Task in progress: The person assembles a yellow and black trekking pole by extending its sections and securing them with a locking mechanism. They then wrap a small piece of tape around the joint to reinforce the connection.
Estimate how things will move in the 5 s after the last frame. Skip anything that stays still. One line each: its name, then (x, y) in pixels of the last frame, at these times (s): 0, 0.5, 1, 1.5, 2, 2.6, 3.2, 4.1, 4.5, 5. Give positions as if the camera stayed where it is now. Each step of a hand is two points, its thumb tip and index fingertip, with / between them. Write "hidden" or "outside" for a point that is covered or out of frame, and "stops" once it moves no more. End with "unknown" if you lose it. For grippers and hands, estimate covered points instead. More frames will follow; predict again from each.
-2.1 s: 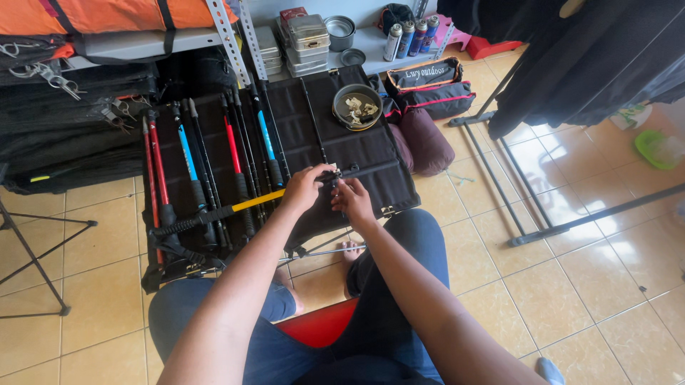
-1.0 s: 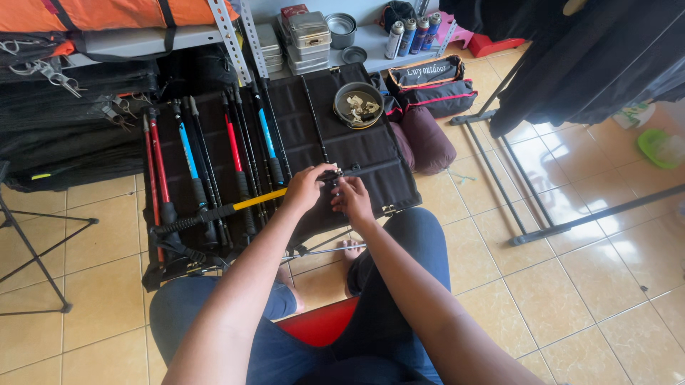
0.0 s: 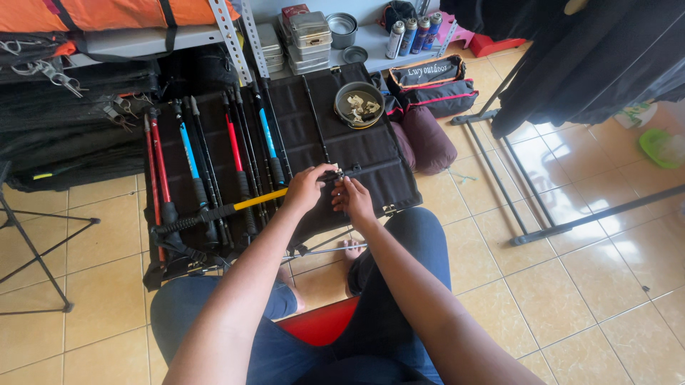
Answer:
right hand: (345, 177)/(337, 183) (343, 178)/(335, 182) (341, 177)/(336, 182) (345, 175)/(334, 182) (339, 177)/(337, 181) (343, 175)/(337, 180) (356, 159)/(353, 164) (335, 179)/(337, 184) (344, 175)/(335, 182) (343, 175)/(335, 181)

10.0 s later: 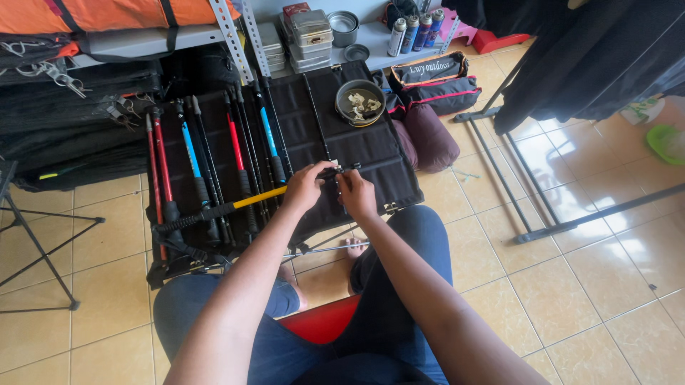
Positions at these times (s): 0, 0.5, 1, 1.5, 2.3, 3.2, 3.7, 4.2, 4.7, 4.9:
right hand: (336, 177)/(340, 181) (345, 169)/(347, 171) (346, 167)/(347, 170) (346, 168)/(348, 171) (335, 159)/(349, 170) (335, 163)/(347, 160) (337, 166)/(346, 161) (339, 172)/(347, 163) (336, 176)/(343, 165) (334, 188)/(348, 179)

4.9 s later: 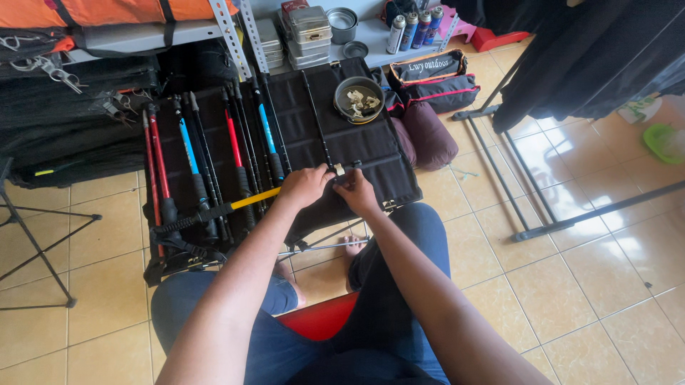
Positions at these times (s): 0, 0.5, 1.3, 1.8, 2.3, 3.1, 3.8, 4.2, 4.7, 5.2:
yellow and black trekking pole: (257, 197) (255, 197) (230, 204) (195, 228) (190, 234) (195, 234) (199, 227) (186, 231) (200, 224) (195, 227)
thin black pole section: (322, 138) (340, 138) (356, 126) (377, 145) (371, 153) (388, 149) (382, 152) (373, 160) (368, 161) (356, 163)
left hand: (332, 173)/(328, 173) (331, 171)/(328, 168) (310, 181)/(308, 175) (274, 201)/(274, 195) (269, 204)/(271, 199) (272, 198)/(271, 193) (280, 196)/(280, 190) (272, 201)/(270, 195) (284, 195)/(285, 185) (277, 196)/(279, 188)
right hand: (333, 185)/(347, 177) (357, 174)/(360, 172) (352, 173)/(349, 171) (338, 170)/(339, 168) (331, 169)/(333, 167) (332, 169)/(334, 163) (315, 179)/(316, 172) (366, 154)/(360, 161) (330, 169)/(335, 172) (370, 151)/(365, 157)

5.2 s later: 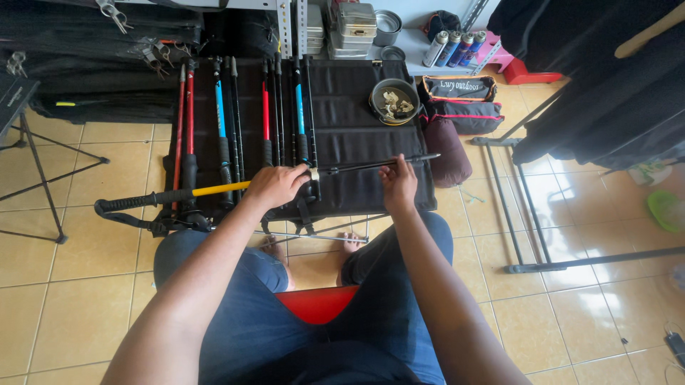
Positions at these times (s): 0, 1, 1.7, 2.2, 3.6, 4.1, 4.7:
yellow and black trekking pole: (219, 188) (231, 185) (234, 183) (246, 186) stops
thin black pole section: (385, 163) (363, 166) (365, 166) (367, 177) (369, 169) (370, 164) (356, 170)
left hand: (305, 176)/(307, 169) (316, 173)/(316, 165) (319, 175)/(320, 166) (325, 181)/(327, 176) (324, 175)/(322, 171) (325, 172)/(324, 167) (327, 173)/(325, 173)
right hand: (401, 154)/(394, 159) (375, 157)/(370, 162) (377, 162)/(371, 161) (379, 172)/(376, 173) (389, 110)/(391, 106) (400, 103)/(402, 100) (358, 173)/(358, 169)

